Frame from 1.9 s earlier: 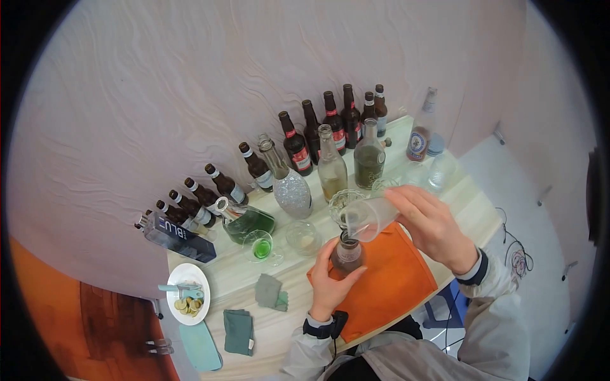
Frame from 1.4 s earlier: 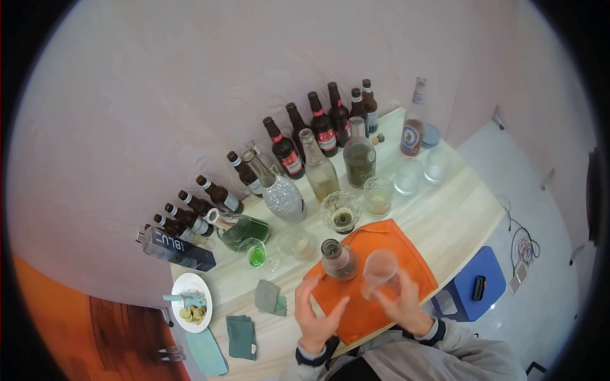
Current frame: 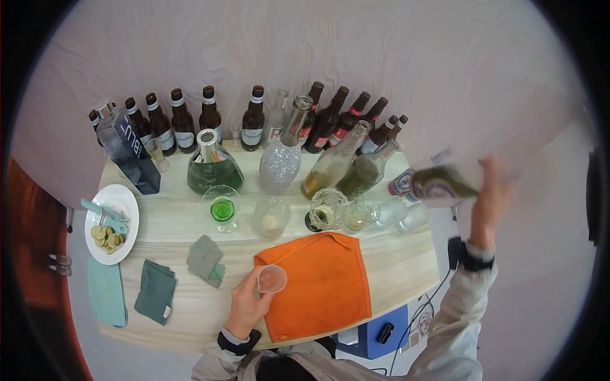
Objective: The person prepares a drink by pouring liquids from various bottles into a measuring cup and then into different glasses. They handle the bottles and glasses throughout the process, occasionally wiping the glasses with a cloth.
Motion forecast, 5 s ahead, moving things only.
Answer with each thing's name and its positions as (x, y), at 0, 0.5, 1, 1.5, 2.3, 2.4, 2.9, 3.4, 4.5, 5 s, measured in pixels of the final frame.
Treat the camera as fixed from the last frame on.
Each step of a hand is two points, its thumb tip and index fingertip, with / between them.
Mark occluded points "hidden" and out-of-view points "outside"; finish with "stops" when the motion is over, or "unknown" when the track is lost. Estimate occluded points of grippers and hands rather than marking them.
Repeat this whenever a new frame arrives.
blue-labelled bottle of green liquid: (438, 184) (398, 171) stops
small clear ribbed glass: (358, 215) (358, 215) (358, 215) (358, 215) (319, 264) (308, 264) (297, 264) (289, 266) (322, 270) (316, 275)
right hand: (488, 159)/(482, 163) (411, 141)/(414, 148) (412, 160)/(423, 157) (351, 225)/(379, 205) (321, 280)/(333, 247) (312, 280)/(318, 249) (304, 278)/(289, 263) (303, 283)/(274, 276) (312, 286)/(333, 256) (316, 297)/(339, 264)

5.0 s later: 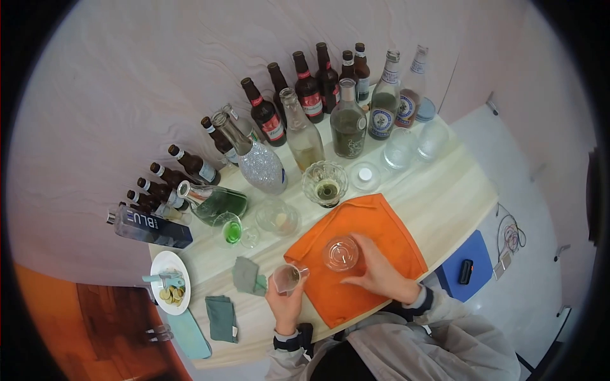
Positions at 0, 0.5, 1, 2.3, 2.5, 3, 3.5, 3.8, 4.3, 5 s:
clear plastic measuring cup: (287, 278) (287, 279) (289, 278) (293, 274) (292, 274) (300, 295) (377, 279) (421, 204) (402, 166) (408, 168)
wide clear bottle of dark green liquid: (348, 127) (348, 127) (346, 130) (375, 138) (383, 183) (368, 212) stops
left hand: (305, 277)/(288, 267) (305, 277)/(289, 267) (304, 276)/(290, 267) (305, 277)/(290, 266) (306, 277)/(291, 266) (317, 295)/(300, 282) (389, 287)/(373, 262) (358, 276)/(319, 249) (356, 267)/(327, 240) (356, 267)/(326, 240)
right hand: (345, 276)/(352, 235) (373, 198)/(385, 162) (330, 98)/(340, 95) (363, 103)/(377, 106) (375, 153)/(387, 154) (352, 210)/(361, 195) (377, 288)/(383, 262) (416, 219)/(427, 194) (421, 181)/(421, 157) (429, 167)/(424, 148)

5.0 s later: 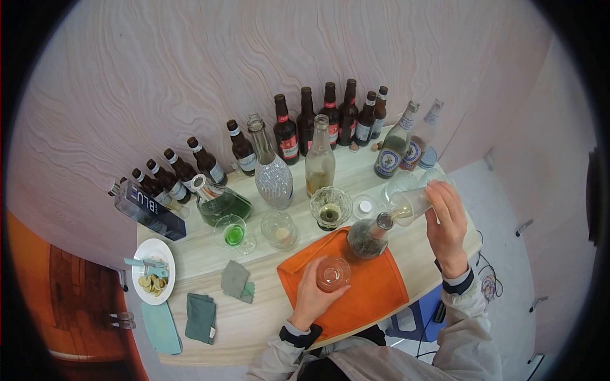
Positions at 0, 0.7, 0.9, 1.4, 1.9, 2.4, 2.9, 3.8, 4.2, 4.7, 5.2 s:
clear plastic measuring cup: (412, 204) (410, 203) (408, 204) (404, 209) (413, 208) (327, 320) (286, 279) (293, 290) (293, 292) (293, 291) (295, 287)
small clear ribbed glass: (333, 273) (333, 273) (333, 273) (332, 273) (332, 274) (332, 273) (332, 273) (332, 273) (332, 273) (332, 273) (368, 255)
wide clear bottle of dark green liquid: (368, 237) (368, 237) (368, 237) (368, 237) (368, 237) (368, 237) (363, 238) (358, 153) (357, 158) stops
right hand: (428, 206)/(429, 188) (430, 200)/(425, 184) (427, 205)/(421, 186) (424, 212)/(417, 194) (422, 227)/(428, 206) (338, 330)/(345, 310) (364, 239)/(373, 223) (359, 116)/(363, 128) (352, 122)/(359, 136) (357, 279)/(365, 240) (360, 266)/(377, 236)

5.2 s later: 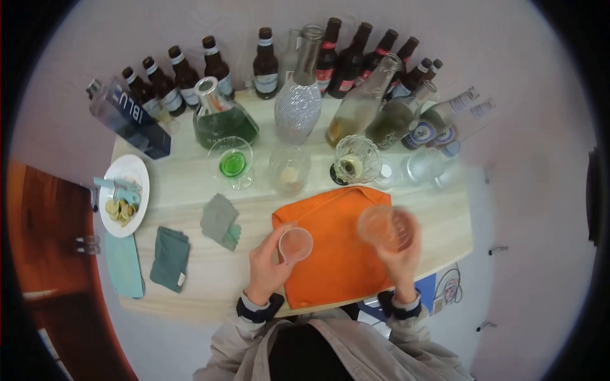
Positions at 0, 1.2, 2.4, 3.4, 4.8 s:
small clear ribbed glass: (384, 228) (396, 167) stops
cut-glass goblet with black foot: (356, 161) (356, 161) (334, 224) (314, 239) (394, 218)
right hand: (371, 237)/(398, 209) (386, 191)/(424, 174) (330, 234)/(351, 197) (320, 246)/(305, 250) (374, 228)/(408, 205)

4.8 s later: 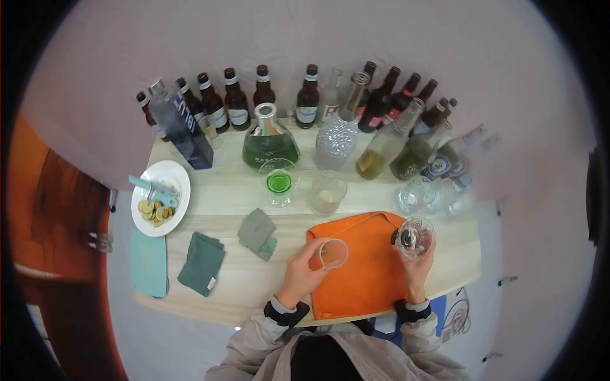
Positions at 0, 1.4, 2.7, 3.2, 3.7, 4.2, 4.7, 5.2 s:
clear plastic measuring cup: (332, 254) (394, 283) (427, 250) (429, 245) (436, 235) (436, 237) (419, 259) (420, 245)
tall clear bottle of yellow liquid: (386, 144) (386, 144) (356, 258) (361, 262) (363, 254) (362, 250) (351, 257) (352, 251)
left hand: (334, 262)/(327, 238) (407, 140)/(395, 112) (384, 275)/(385, 247) (386, 279)/(385, 245) (385, 273)/(385, 241) (386, 270)/(385, 236) (379, 266)/(386, 240) (384, 273)/(383, 237)
right hand: (395, 247)/(425, 228) (386, 287)/(402, 270) (434, 248)/(452, 220) (444, 241)/(450, 215) (449, 230)/(453, 206) (451, 229)/(450, 206) (434, 238)/(428, 233) (437, 247)/(445, 223)

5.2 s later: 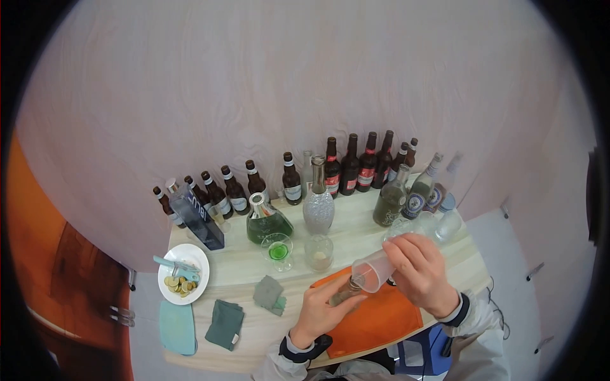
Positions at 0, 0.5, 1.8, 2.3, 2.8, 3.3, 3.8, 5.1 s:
clear plastic measuring cup: (375, 270) (388, 310) (379, 309) (360, 306) (342, 312) (344, 310) (344, 309) (327, 293)
cut-glass goblet with black foot: (403, 274) (403, 274) (403, 274) (403, 274) (402, 272) (381, 242) (366, 231) (349, 235)
tall clear bottle of yellow liquid: (343, 292) (350, 268) (358, 198) stops
clear round glass tumbler: (318, 252) (318, 252) (318, 252) (318, 252) (318, 252) (318, 252) (318, 252) (341, 271)
left hand: (363, 299)/(355, 273) (367, 249)/(362, 235) (365, 268)/(366, 242) (373, 314)/(367, 296) (350, 317)/(341, 298) (351, 316)/(343, 296) (352, 315)/(343, 295) (335, 298)/(324, 280)
right hand: (395, 268)/(386, 248) (380, 319)/(392, 303) (372, 316)/(382, 299) (393, 318)/(406, 295) (391, 289)/(418, 256) (370, 257)/(398, 230) (357, 243)/(381, 221) (345, 284)/(343, 253)

